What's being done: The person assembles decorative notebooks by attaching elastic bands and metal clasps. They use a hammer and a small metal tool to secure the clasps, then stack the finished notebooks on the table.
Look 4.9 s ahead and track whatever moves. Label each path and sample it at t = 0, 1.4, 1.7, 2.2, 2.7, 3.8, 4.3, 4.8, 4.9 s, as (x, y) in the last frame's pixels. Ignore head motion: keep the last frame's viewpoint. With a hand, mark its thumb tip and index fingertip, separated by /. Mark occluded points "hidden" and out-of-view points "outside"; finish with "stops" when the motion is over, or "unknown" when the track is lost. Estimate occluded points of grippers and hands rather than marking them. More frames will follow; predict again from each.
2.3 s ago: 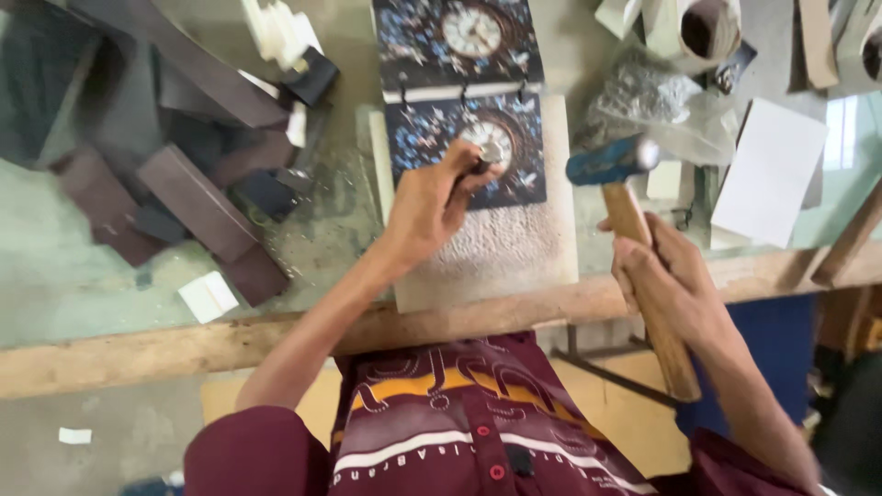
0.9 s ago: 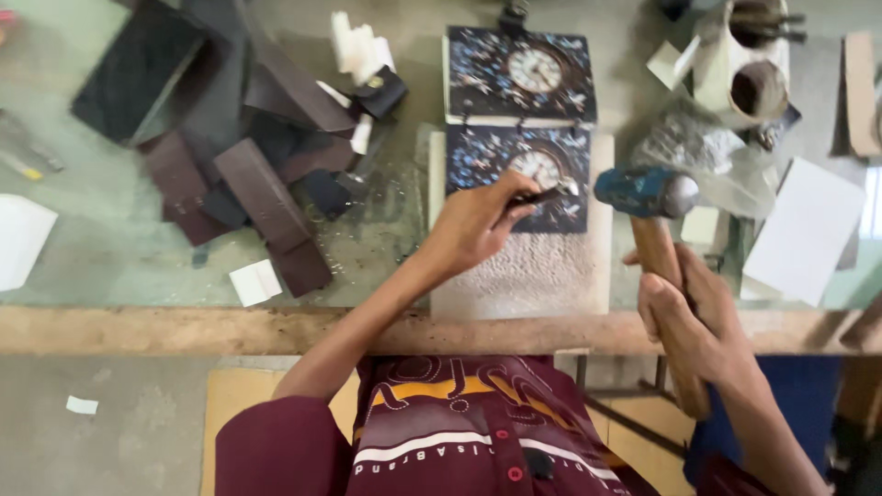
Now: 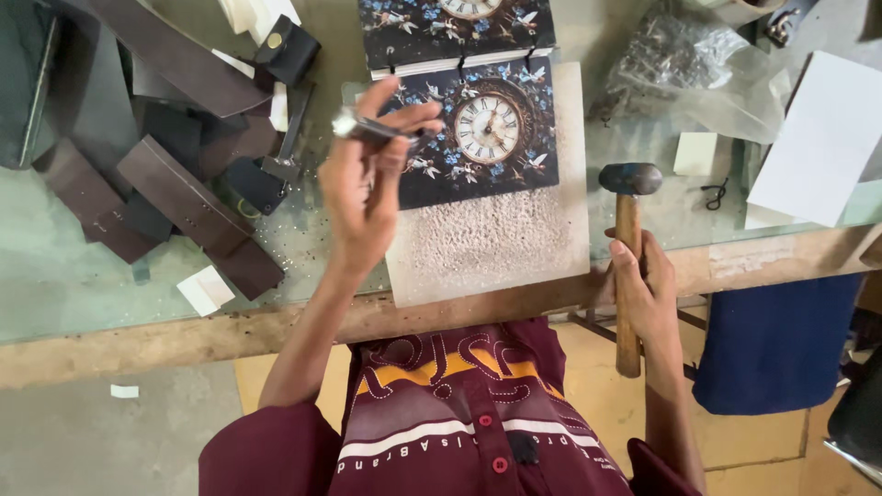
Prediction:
blue-headed hammer with wooden handle: (628, 241) (575, 196) (636, 205) (660, 240) stops
clock-print notebook: (464, 69) (464, 69) (464, 69) (464, 69) outside (525, 177) outside outside outside
metal punch with shiny head: (375, 131) (490, 142) (494, 137) (347, 56) hidden (288, 214) stops
left hand: (399, 140)/(398, 95) (481, 162)/(492, 133) (479, 160)/(491, 149) (382, 78)/(392, 76) (297, 168)/(275, 143) (402, 220)/(388, 188) (365, 284)/(348, 275) stops
right hand: (617, 242)/(609, 236) (595, 221)/(588, 215) (621, 221)/(646, 220) (544, 202)/(592, 144) (512, 84)/(486, 50) (546, 219)/(564, 183) outside outside outside

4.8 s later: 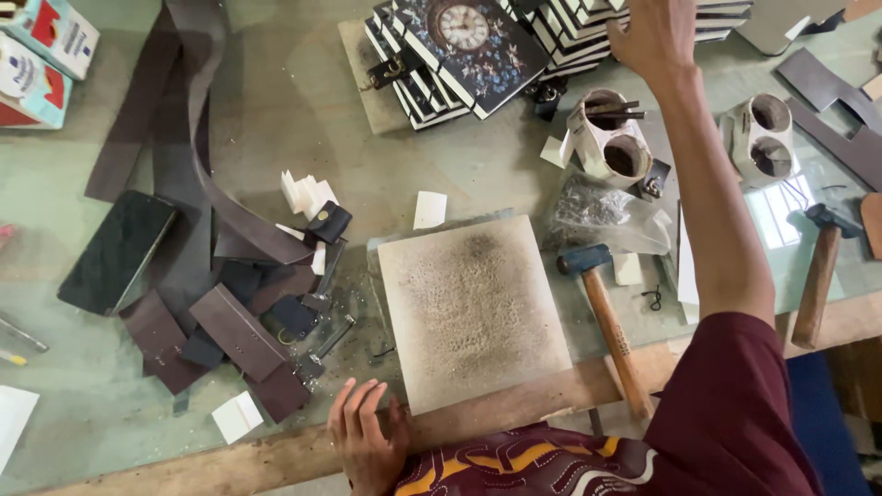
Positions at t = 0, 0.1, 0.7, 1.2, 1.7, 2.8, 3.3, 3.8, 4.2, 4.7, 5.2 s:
clock-print notebook: hidden hidden (630, 21) (542, 324) (477, 297) (510, 321) (516, 324) (517, 331) (482, 332) (488, 331) (485, 340)
left hand: (390, 399)/(379, 386) (391, 399)/(380, 386) (423, 346)/(416, 338) (513, 341)/(473, 293) (403, 308)/(372, 272) (450, 327)/(431, 290) (481, 328)/(464, 303) (474, 338)/(460, 314) (446, 349)/(433, 317) (434, 346)/(435, 319) (436, 349)/(439, 322)
right hand: (631, 21)/(638, 1) (639, 14)/outside (697, 58)/(692, 48) (600, 349)/(642, 309) (519, 345)/(521, 318) (521, 342)/(538, 307) (526, 330)/(526, 310) (514, 326)/(512, 310) (568, 324)/(564, 301) (553, 338)/(543, 311) (546, 341)/(534, 315)

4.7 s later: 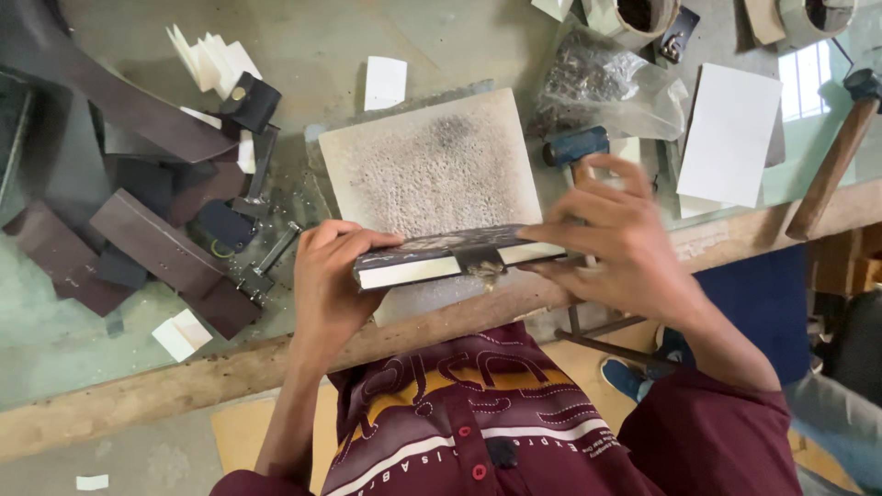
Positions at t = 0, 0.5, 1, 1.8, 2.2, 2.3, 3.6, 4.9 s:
clock-print notebook: (462, 256) (458, 266) (505, 281) (499, 266) (476, 254) (477, 256) (439, 237) (433, 249)
left hand: (397, 270)/(397, 240) (400, 272)/(402, 242) (484, 318)/(446, 279) (452, 290)/(438, 260) (404, 266)/(403, 231) (404, 264)/(409, 231) (474, 258)/(460, 224) (469, 270)/(460, 256)
right hand: (541, 266)/(532, 235) (532, 269)/(520, 238) (497, 255)/(493, 228) (495, 251)/(492, 228) (552, 266)/(558, 238) (543, 269)/(547, 242) (491, 279)/(539, 251) (475, 312)/(492, 285)

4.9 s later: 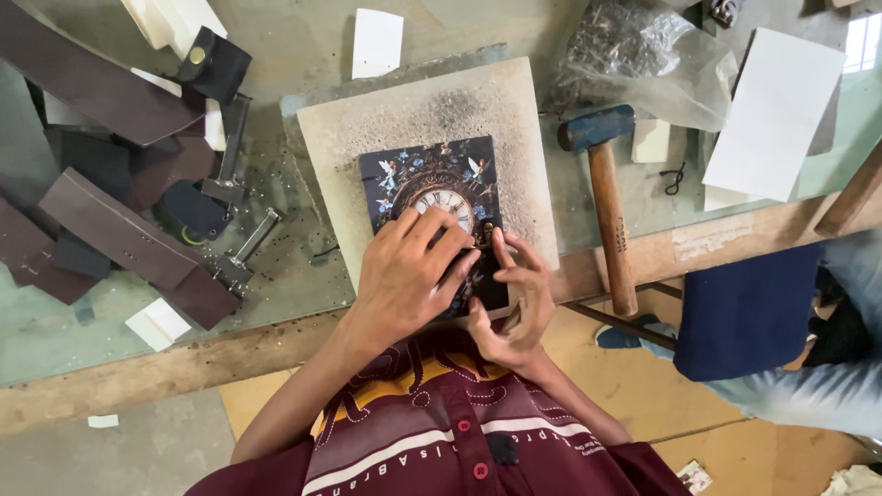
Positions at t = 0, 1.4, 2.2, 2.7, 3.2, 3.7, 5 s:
thin pen refill with blue tip: hidden hidden hidden (591, 175) (598, 240) (564, 239) (547, 248)
right hand: (478, 295)/(499, 269) (558, 202)/(570, 186) (565, 200)/(584, 177) (603, 193)/(611, 190) (574, 234)/(591, 229) (526, 231)/(551, 210) (490, 234)/(508, 230)

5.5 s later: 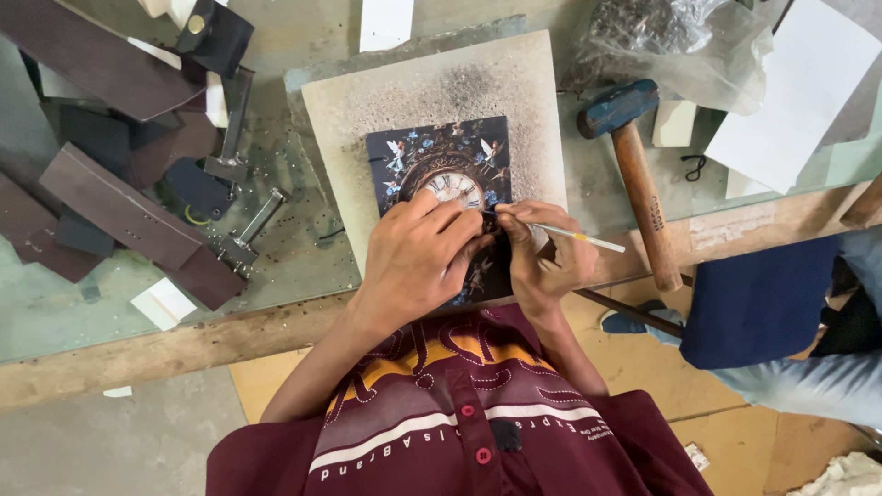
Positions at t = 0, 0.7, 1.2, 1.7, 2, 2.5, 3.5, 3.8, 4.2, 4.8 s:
thin pen refill with blue tip: (560, 230) (581, 232) (568, 234) (574, 262) (568, 267) (583, 263) (591, 199) (571, 215) (585, 220) (562, 227)
right hand: (502, 214)/(521, 210) (535, 213)/(555, 212) (514, 216)/(533, 213) (520, 248)/(545, 248) (512, 241)/(530, 241) (534, 235)/(551, 234) (534, 204)/(541, 189) (511, 207)/(520, 197) (522, 207)/(533, 202) (502, 212)/(516, 207)

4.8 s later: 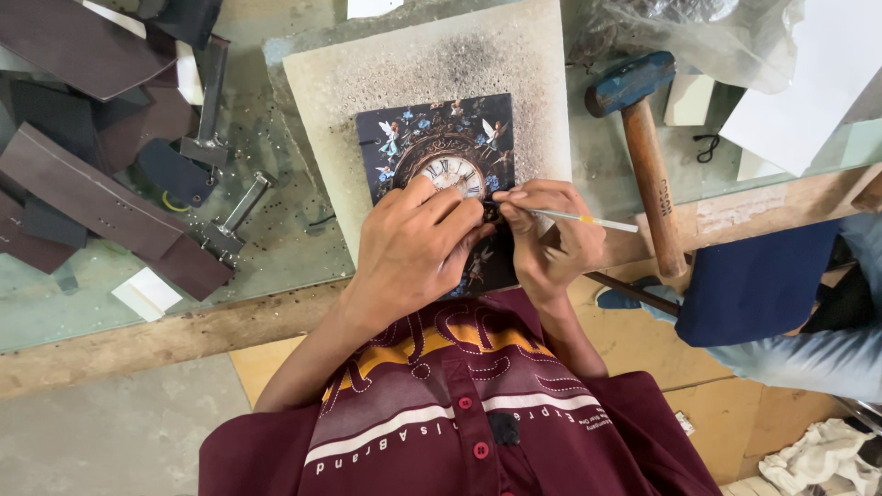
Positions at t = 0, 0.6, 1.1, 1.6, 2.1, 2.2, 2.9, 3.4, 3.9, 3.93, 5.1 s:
clock-print notebook: (438, 197) (438, 198) (438, 199) (441, 181) (324, 161) (273, 108) (407, 6) outside outside outside outside
long dark metal punch: (212, 96) (212, 96) (212, 96) (212, 96) (212, 96) (212, 96) (212, 96) (212, 96) (199, 46) (231, 45) (368, 26)
thin pen refill with blue tip: (565, 215) (560, 220) (588, 206) (599, 112) hidden hidden hidden hidden hidden hidden hidden
left hand: (485, 234)/(475, 217) (484, 236)/(475, 220) (486, 234)/(474, 219) (510, 282)/(522, 257) (198, 249)/(189, 220) (111, 229)/(93, 183) (316, 135)/(391, 84) (226, 106)/(196, 75) (229, 88)/(245, 56) (258, 80)/(278, 52) (401, 74)/(375, 28)
right hand: (501, 198)/(516, 194) (498, 199)/(513, 195) (546, 190)/(552, 185) (588, 161)/(607, 140) (602, 157)/(613, 144) (611, 157)/(622, 146) (521, 157)/(529, 117) (499, 148)/(514, 123) stops

